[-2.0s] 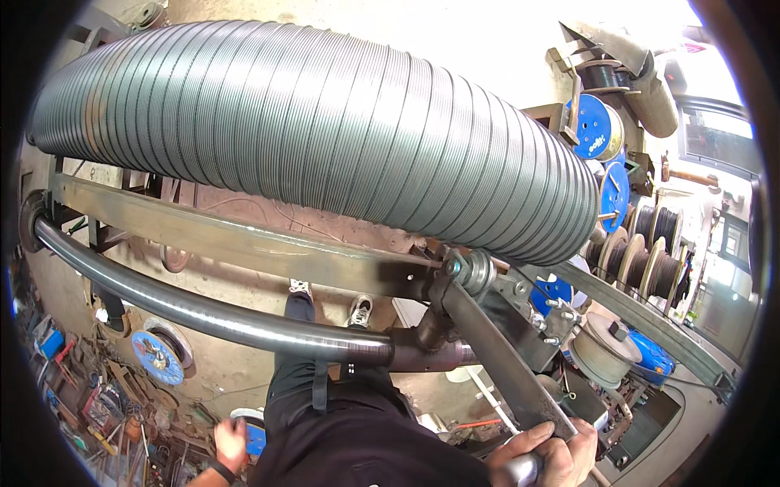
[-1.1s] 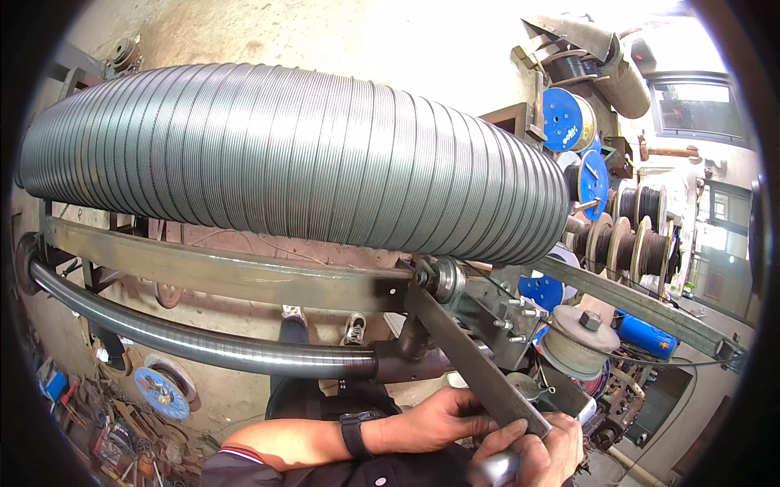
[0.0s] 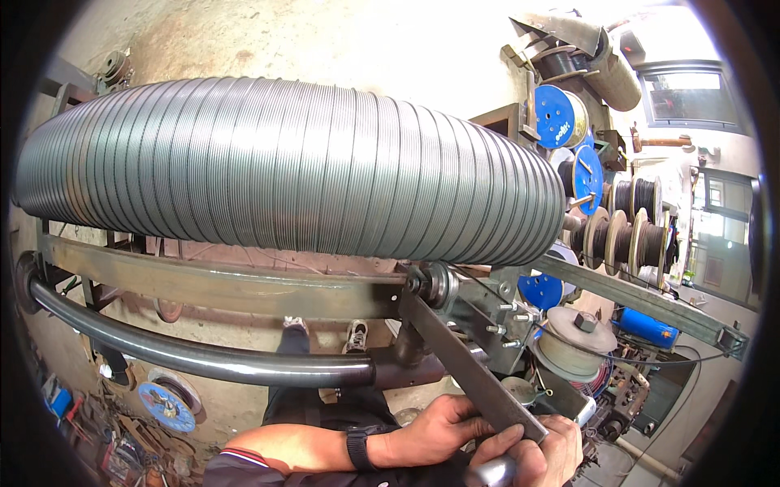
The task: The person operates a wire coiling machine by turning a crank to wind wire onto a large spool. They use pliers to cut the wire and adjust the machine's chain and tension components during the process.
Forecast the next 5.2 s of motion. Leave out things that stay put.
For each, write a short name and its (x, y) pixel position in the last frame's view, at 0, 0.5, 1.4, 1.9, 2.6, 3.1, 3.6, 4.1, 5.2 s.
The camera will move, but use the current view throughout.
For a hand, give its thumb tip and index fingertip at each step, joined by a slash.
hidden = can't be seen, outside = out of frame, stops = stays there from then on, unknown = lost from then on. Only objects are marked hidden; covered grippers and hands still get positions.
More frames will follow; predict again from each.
steel lever handle of the wire guide: (468, 366) (469, 370) (465, 366) (459, 371) (452, 371) (448, 370) (441, 371) (437, 372) (426, 374)
left hand: (494, 426)/(509, 414) (496, 423)/(510, 413) (492, 412)/(504, 402) (488, 423)/(499, 416) (480, 433)/(494, 422) (476, 436)/(491, 425) (473, 437)/(487, 427) (473, 437)/(489, 426) (459, 440)/(477, 431)
right hand: (525, 422)/(530, 441) (530, 418)/(529, 438) (518, 420)/(515, 442) (519, 426)/(523, 442) (521, 430)/(517, 453) (513, 433)/(508, 457) (505, 435)/(500, 462) (501, 436)/(499, 462) (479, 443)/(479, 468)

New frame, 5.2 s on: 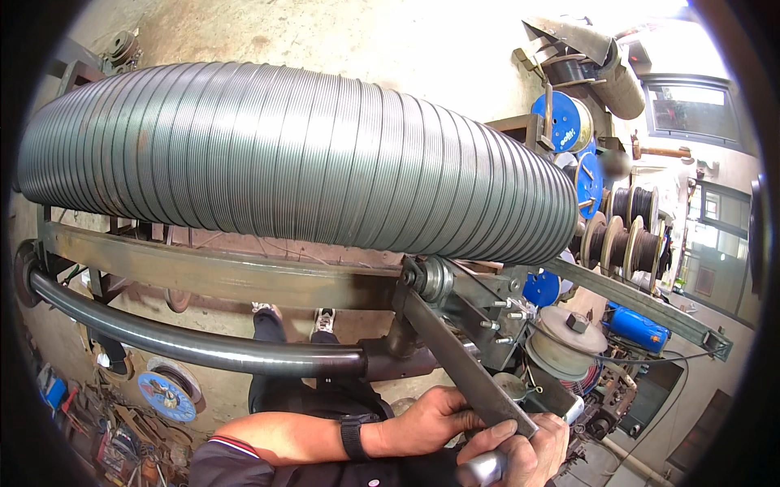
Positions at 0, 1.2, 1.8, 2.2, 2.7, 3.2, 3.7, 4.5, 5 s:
steel lever handle of the wire guide: (464, 364) (448, 370) (441, 370) (438, 371) (432, 371) (428, 371) (422, 373) (413, 374) (407, 377)
left hand: (486, 421)/(500, 413) (473, 425)/(485, 416) (466, 426)/(479, 418) (464, 429)/(478, 419) (459, 430)/(474, 419) (456, 433)/(469, 421) (452, 435)/(466, 423) (444, 439)/(459, 427) (438, 441)/(452, 431)
right hand: (521, 416)/(520, 437) (497, 427)/(495, 447) (494, 430)/(493, 448) (492, 432)/(491, 450) (485, 434)/(482, 453) (479, 436)/(476, 455) (473, 437)/(470, 460) (458, 444)/(459, 464) (452, 446)/(451, 468)

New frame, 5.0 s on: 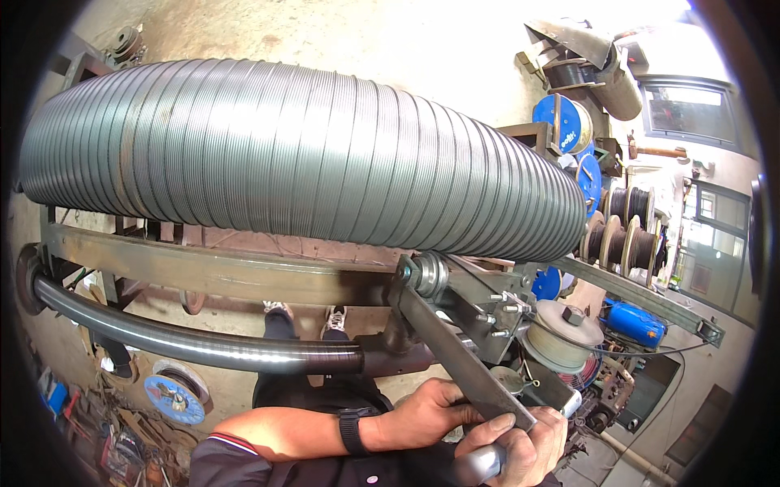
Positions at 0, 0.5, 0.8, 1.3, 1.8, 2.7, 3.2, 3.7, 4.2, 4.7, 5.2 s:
steel lever handle of the wire guide: (462, 359) (457, 360) (456, 360) (450, 361) (446, 361) (437, 363) (432, 363) (427, 363) (419, 363) (412, 363) (408, 364)
left hand: (486, 417)/(496, 407) (482, 421)/(490, 407) (480, 424)/(490, 408) (476, 424)/(485, 409) (473, 424)/(482, 411) (464, 426)/(476, 410) (459, 430)/(469, 417) (458, 428)/(471, 414) (449, 418)/(460, 404) (441, 413)/(455, 403) (440, 427)/(452, 414)
right hand: (519, 409)/(517, 430) (514, 413)/(511, 435) (513, 413)/(509, 436) (508, 414)/(504, 439) (502, 417)/(500, 443) (492, 423)/(489, 448) (486, 426)/(483, 449) (483, 428)/(478, 452) (467, 428)/(463, 447) (459, 426)/(455, 446) (459, 433)/(455, 453)

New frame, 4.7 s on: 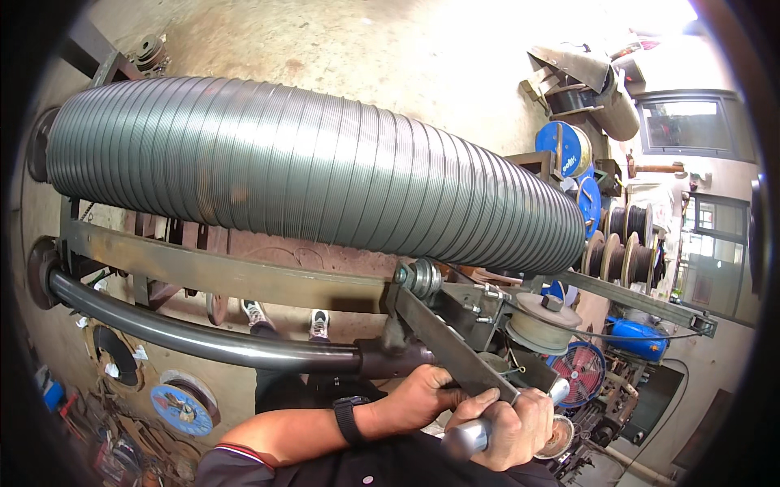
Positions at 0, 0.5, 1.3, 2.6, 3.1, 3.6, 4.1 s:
steel lever handle of the wire guide: (451, 348) (448, 349) (445, 350) (435, 351) (432, 352) (427, 351) (425, 352)
left hand: (473, 396)/(484, 387) (473, 406)/(482, 396) (472, 413)/(480, 401) (464, 417)/(472, 405) (461, 418)/(469, 405) (457, 414)/(467, 400) (450, 414)/(464, 398)
right hand: (498, 388)/(496, 406) (498, 393)/(496, 412) (501, 393)/(500, 413) (490, 394)/(489, 418) (488, 397)/(484, 421) (482, 397)/(480, 419) (480, 398)/(480, 420)

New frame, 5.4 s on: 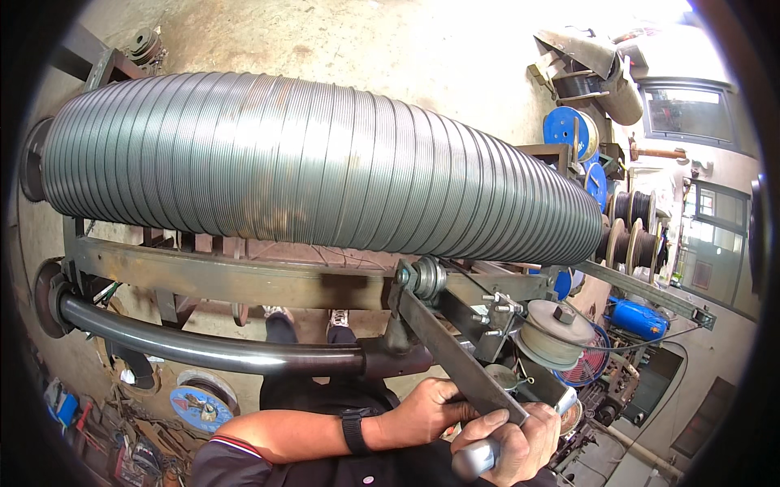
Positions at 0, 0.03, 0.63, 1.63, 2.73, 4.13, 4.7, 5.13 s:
steel lever handle of the wire guide: (457, 358) (457, 358) (453, 359) (448, 360) (421, 365) (393, 366) (379, 369) (373, 370)
left hand: (480, 411)/(490, 396) (481, 412)/(489, 398) (477, 410)/(488, 396) (472, 415)/(481, 401) (450, 422)/(454, 413) (419, 419)/(434, 411) (407, 419)/(423, 410) (400, 419)/(413, 412)
right hand: (517, 407)/(513, 426) (517, 407)/(513, 426) (511, 409)/(508, 428) (507, 412)/(504, 431) (474, 422)/(470, 442) (432, 430)/(429, 447) (413, 429)/(413, 448) (420, 431)/(417, 444)

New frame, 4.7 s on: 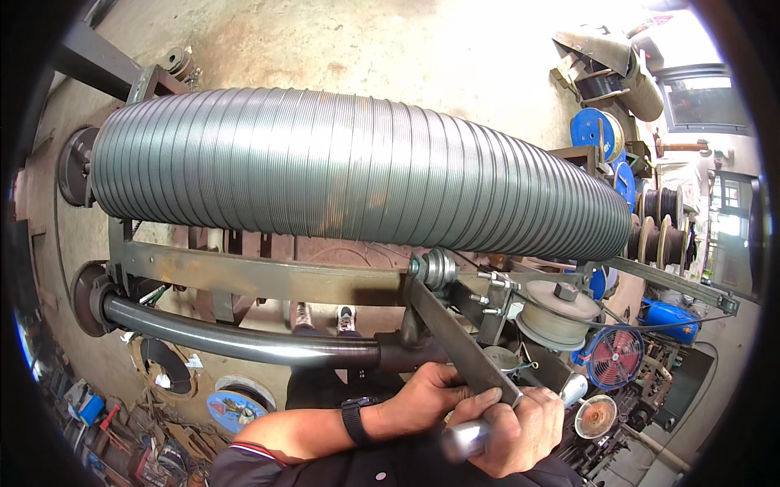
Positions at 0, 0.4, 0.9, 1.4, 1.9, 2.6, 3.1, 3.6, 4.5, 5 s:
steel lever handle of the wire guide: (461, 345) (456, 346) (445, 346) (443, 348) (438, 347) (431, 349) (426, 348) (423, 348) (414, 349) (406, 348)
left hand: (480, 395)/(494, 387) (471, 398)/(483, 391) (467, 402)/(477, 397) (466, 406)/(474, 404) (462, 407)/(469, 404) (457, 408)/(465, 404) (452, 408)/(462, 403) (447, 410)/(462, 397) (439, 413)/(450, 403) (436, 412)/(445, 402)
right hand: (501, 388)/(502, 406) (514, 382)/(513, 394) (491, 393)/(492, 408) (487, 399)/(487, 412) (480, 401)/(481, 413) (476, 400)/(474, 415) (467, 401)/(467, 416) (462, 401)/(463, 416) (448, 406)/(447, 424) (440, 406)/(438, 422)

